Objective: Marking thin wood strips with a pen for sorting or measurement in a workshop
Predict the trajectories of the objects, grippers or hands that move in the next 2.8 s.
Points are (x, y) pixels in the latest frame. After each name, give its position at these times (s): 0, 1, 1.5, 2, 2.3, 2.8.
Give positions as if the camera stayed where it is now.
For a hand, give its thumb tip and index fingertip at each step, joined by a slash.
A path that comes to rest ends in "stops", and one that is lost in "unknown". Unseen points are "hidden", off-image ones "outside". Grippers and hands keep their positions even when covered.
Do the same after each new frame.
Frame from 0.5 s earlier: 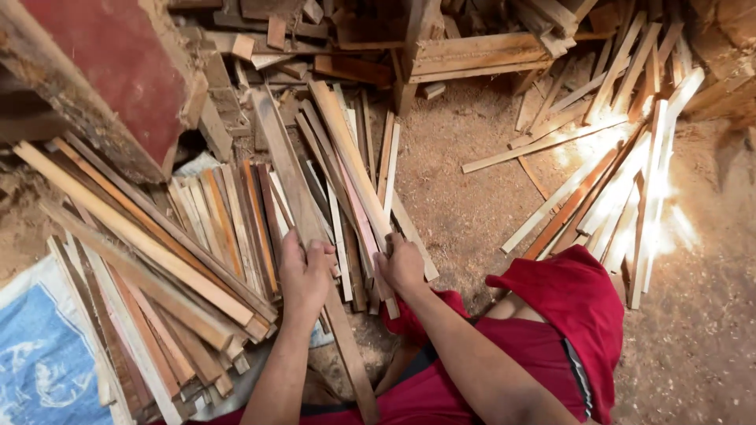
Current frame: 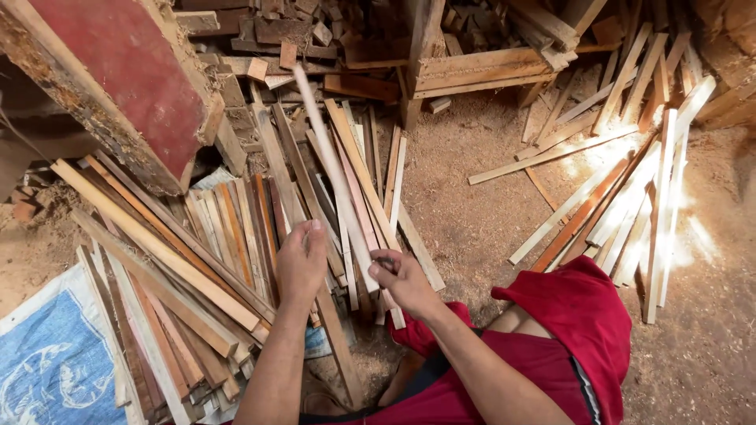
wide brown wood strip: (308, 260) (335, 133) (227, 179) (221, 222) (201, 233) (169, 255)
pale whitish wood strip: (337, 179) (209, 133) (204, 213) (193, 204) (191, 217) (168, 235)
black pen: (385, 263) (388, 270) (389, 273) (390, 276) (396, 282) (398, 268)
left hand: (318, 221)/(319, 224) (339, 258)/(330, 242) (332, 267)/(333, 259) (316, 257)/(313, 237) (304, 257)/(293, 238) (307, 272)/(295, 253)
right hand: (374, 270)/(372, 258) (376, 272)/(379, 252) (371, 287)/(374, 254) (378, 289)/(374, 264) (364, 290)/(383, 243) (378, 267)/(369, 266)

